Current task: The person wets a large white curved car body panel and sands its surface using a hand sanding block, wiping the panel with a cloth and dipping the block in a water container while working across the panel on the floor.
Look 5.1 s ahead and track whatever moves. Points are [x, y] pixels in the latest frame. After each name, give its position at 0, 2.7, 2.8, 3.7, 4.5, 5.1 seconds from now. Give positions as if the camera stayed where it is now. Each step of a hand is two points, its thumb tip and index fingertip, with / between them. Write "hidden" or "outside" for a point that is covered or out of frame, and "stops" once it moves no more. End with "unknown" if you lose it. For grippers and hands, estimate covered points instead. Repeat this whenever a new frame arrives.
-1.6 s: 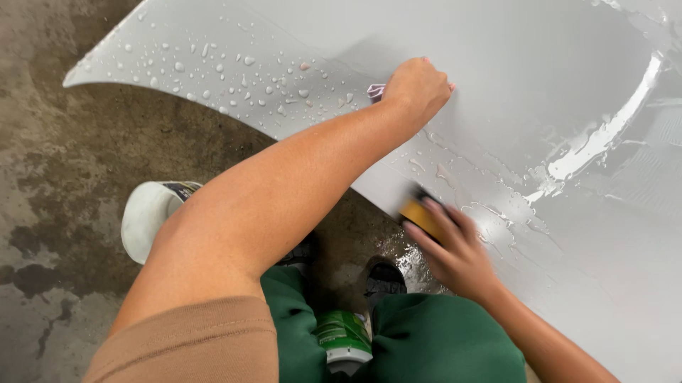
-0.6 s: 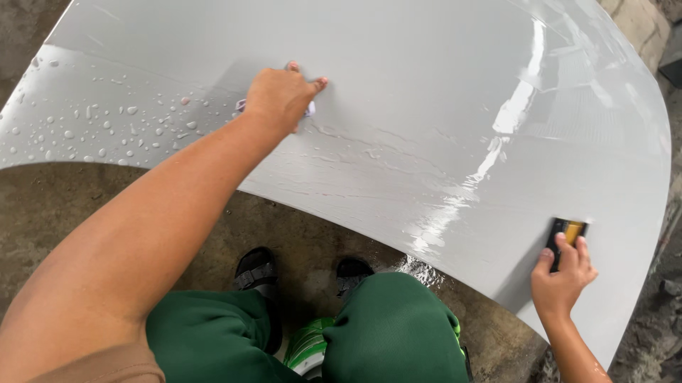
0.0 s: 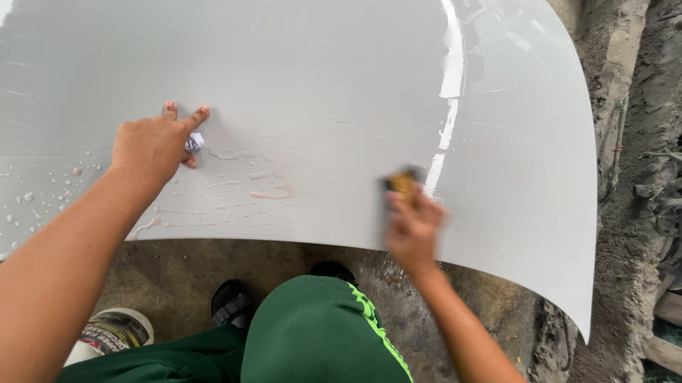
yellow and black sanding block: [402, 188] [593, 312] [558, 274] [594, 236] [366, 201] [321, 225]
small white patterned cloth: [193, 141] hidden hidden [164, 149] [195, 149] [189, 160]
right hand: [400, 216]/[395, 194] [572, 307]/[586, 303] [533, 278]/[551, 269] [568, 241]/[586, 236] [354, 229]/[356, 206] [335, 247]/[312, 240]

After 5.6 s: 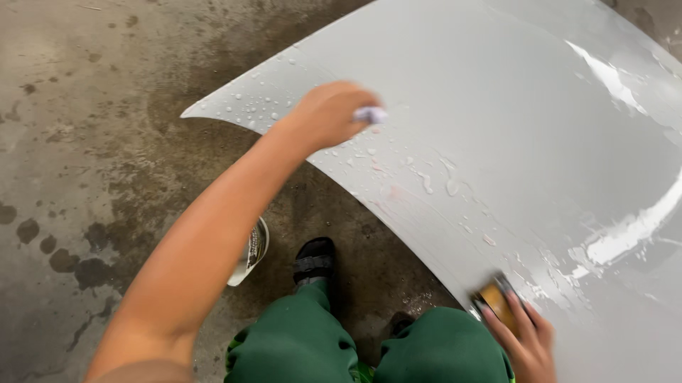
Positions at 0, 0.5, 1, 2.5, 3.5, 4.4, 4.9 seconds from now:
yellow and black sanding block: [497, 301] [353, 164] [605, 343] [459, 187] [383, 180] [385, 130] [622, 353]
small white patterned cloth: [369, 114] [253, 214] [241, 219] [580, 243] [316, 141] [272, 144] [267, 147]
left hand: [376, 120]/[376, 114] [266, 197]/[261, 207] [258, 230]/[250, 214] [582, 247]/[549, 242] [313, 147]/[312, 137] [313, 130]/[327, 119] [304, 137]/[326, 119]
right hand: [486, 323]/[480, 304] [363, 198]/[346, 177] [570, 348]/[586, 332] [429, 215]/[448, 196] [386, 212]/[373, 192] [395, 162]/[379, 142] [594, 358]/[607, 340]

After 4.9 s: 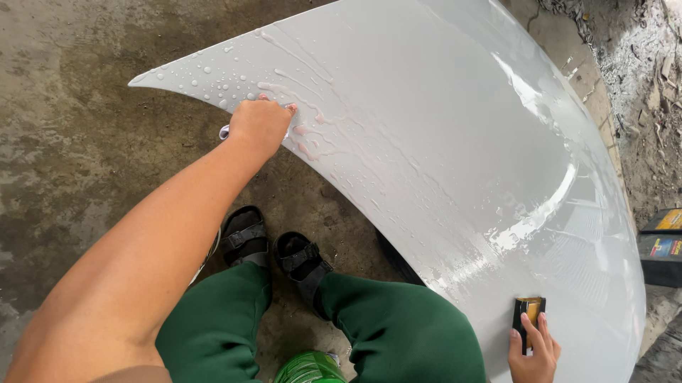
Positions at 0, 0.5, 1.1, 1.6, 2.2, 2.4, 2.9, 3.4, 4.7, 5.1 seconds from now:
yellow and black sanding block: [530, 318] [377, 155] [529, 314] [543, 320] [473, 261] [569, 320] [466, 175] [542, 225] [467, 165] [478, 172]
small white patterned cloth: [226, 132] [269, 133] [260, 132] [238, 142] [210, 155] [197, 166] [248, 206] [252, 241] [319, 230] [308, 213]
left hand: [269, 125]/[292, 108] [263, 147]/[278, 107] [259, 148]/[272, 104] [272, 171]/[284, 146] [237, 161]/[252, 145] [220, 168]/[236, 151] [263, 218]/[272, 193] [262, 251]/[270, 221] [318, 238]/[321, 226] [317, 219]/[322, 201]
right hand: [510, 325]/[520, 309] [372, 184]/[370, 163] [506, 320]/[521, 309] [521, 326]/[538, 315] [451, 276]/[468, 260] [543, 314]/[563, 306] [443, 191]/[456, 172] [520, 230]/[536, 221] [444, 175]/[457, 161] [458, 190]/[467, 172]

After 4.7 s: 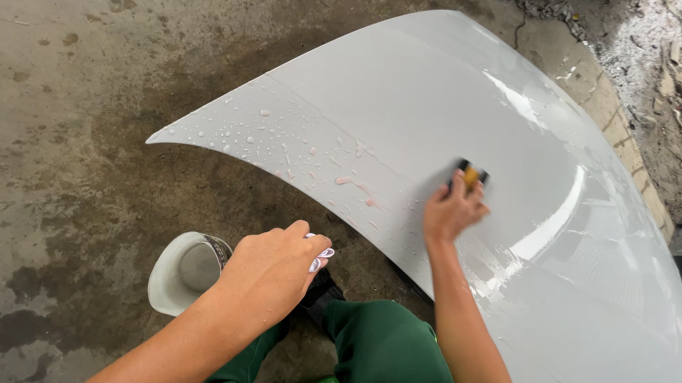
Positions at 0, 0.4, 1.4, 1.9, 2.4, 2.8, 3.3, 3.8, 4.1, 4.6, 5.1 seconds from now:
yellow and black sanding block: [468, 178] [479, 184] [430, 169] [468, 267] [319, 127] [509, 312] [338, 146] [321, 124] [450, 237] [265, 85] [454, 251]
small white patterned cloth: [320, 256] [307, 242] [282, 182] [267, 138] [279, 103] [168, 234] [205, 257] [210, 256] [219, 257] [218, 253] [226, 252]
left hand: [319, 265]/[321, 253] [314, 247]/[319, 230] [290, 182]/[278, 182] [269, 136]/[256, 147] [292, 100]/[274, 110] [178, 224]/[175, 233] [222, 275]/[217, 248] [215, 264]/[218, 254] [228, 270]/[226, 247] [220, 262]/[223, 246] [229, 264]/[228, 246]
right hand: [446, 190]/[458, 175] [461, 203]/[469, 185] [422, 192]/[424, 171] [455, 285]/[461, 267] [324, 155]/[313, 128] [490, 317]/[488, 301] [343, 168]/[327, 151] [329, 148]/[311, 130] [445, 253]/[438, 237] [269, 108]/[251, 89] [450, 259]/[441, 244]

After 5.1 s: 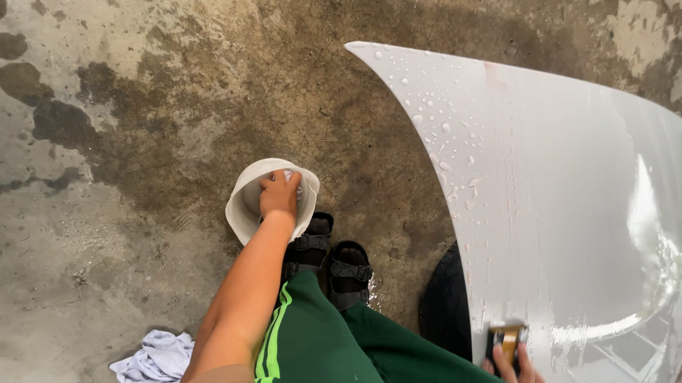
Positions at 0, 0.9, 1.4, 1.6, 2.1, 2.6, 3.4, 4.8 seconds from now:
yellow and black sanding block: [506, 345] [528, 370] [504, 100] [503, 77] [506, 339] [488, 81] [465, 79] [490, 265]
right hand: [493, 345]/[501, 332] [513, 366]/[520, 356] [478, 110]/[478, 76] [480, 91]/[482, 55] [491, 345]/[496, 329] [467, 95]/[466, 59] [445, 91]/[443, 56] [476, 281]/[477, 259]

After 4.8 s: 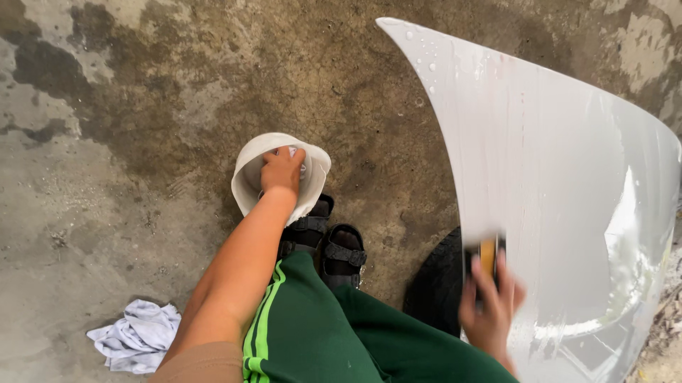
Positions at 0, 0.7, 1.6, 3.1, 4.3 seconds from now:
yellow and black sanding block: [486, 260] [407, 13] [403, 1] [422, 40] [485, 15]
small white patterned cloth: [295, 156] [289, 160] [290, 163] [288, 190] outside
left hand: [290, 171]/[299, 152] [290, 165]/[299, 149] [288, 168]/[297, 153] [286, 191]/[293, 180] outside
right hand: [470, 274]/[475, 252] [387, 46]/[376, 5] [379, 26]/outside [408, 72]/[403, 36] [462, 38]/outside

